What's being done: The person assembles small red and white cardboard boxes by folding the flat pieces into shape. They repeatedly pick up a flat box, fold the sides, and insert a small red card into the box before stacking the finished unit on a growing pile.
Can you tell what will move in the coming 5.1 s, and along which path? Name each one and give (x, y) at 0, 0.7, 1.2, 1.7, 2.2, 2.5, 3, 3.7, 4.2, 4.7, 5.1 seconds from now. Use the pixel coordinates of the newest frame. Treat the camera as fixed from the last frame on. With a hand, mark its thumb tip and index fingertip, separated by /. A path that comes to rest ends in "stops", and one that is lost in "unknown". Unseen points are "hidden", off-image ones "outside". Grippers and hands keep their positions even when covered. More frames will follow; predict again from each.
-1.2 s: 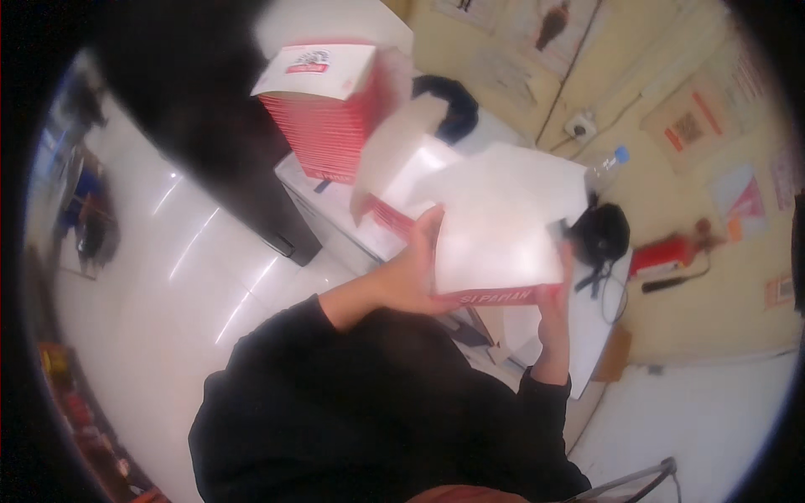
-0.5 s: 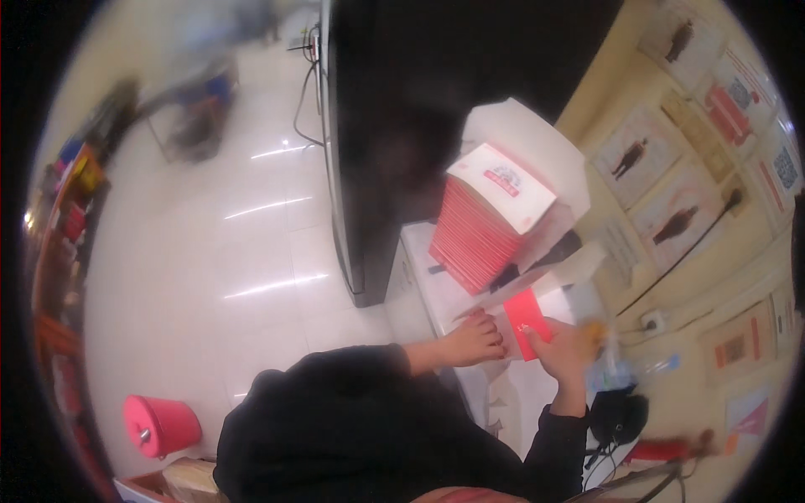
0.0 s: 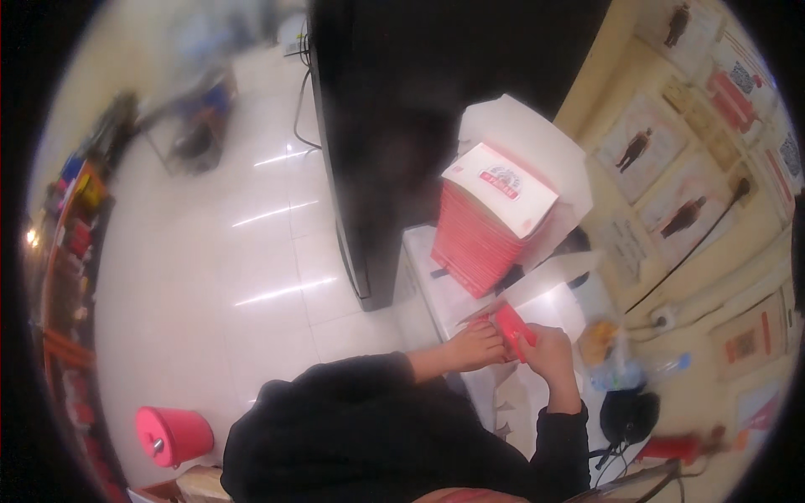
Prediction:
red and white cardboard box blank: (519, 402) (532, 414) (538, 419) (545, 430) (544, 458) (538, 461) (564, 478) (574, 443) (580, 431) (562, 482) (549, 463)
left hand: (500, 358)/(506, 353) (494, 362)/(502, 359) (492, 389)/(498, 383) (506, 461)/(524, 453) (523, 459)/(522, 460) (520, 470)/(520, 470) (551, 462)/(567, 445) (552, 468)/(551, 472) (544, 478)/(539, 483) (524, 480)/(532, 475) (506, 485)/(519, 475)
right hand: (518, 336)/(520, 330) (512, 347)/(522, 328) (497, 456)/(509, 442) (511, 465)/(511, 464) (536, 499)/(547, 502) (529, 497)/(541, 495) outside (519, 494)/(545, 491) (545, 487)/(569, 483) outside/(593, 493) (523, 489)/(527, 488)

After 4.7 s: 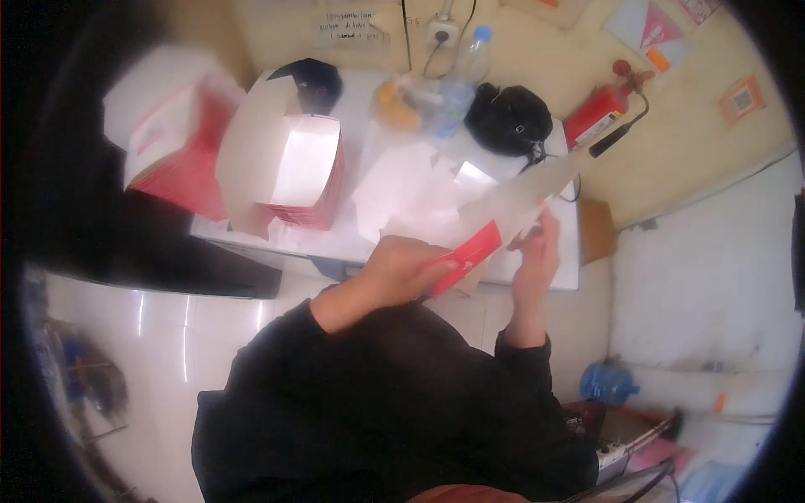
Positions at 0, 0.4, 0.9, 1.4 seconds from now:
red and white cardboard box blank: (493, 229) (463, 228) (458, 212) (437, 271)
left hand: (451, 267)/(456, 255) (452, 286)/(453, 266) (435, 243)/(438, 215) (393, 257)/(381, 259)
right hand: (536, 232)/(540, 205) (474, 271)/(476, 267) (476, 269)/(488, 239) (476, 301)/(483, 266)

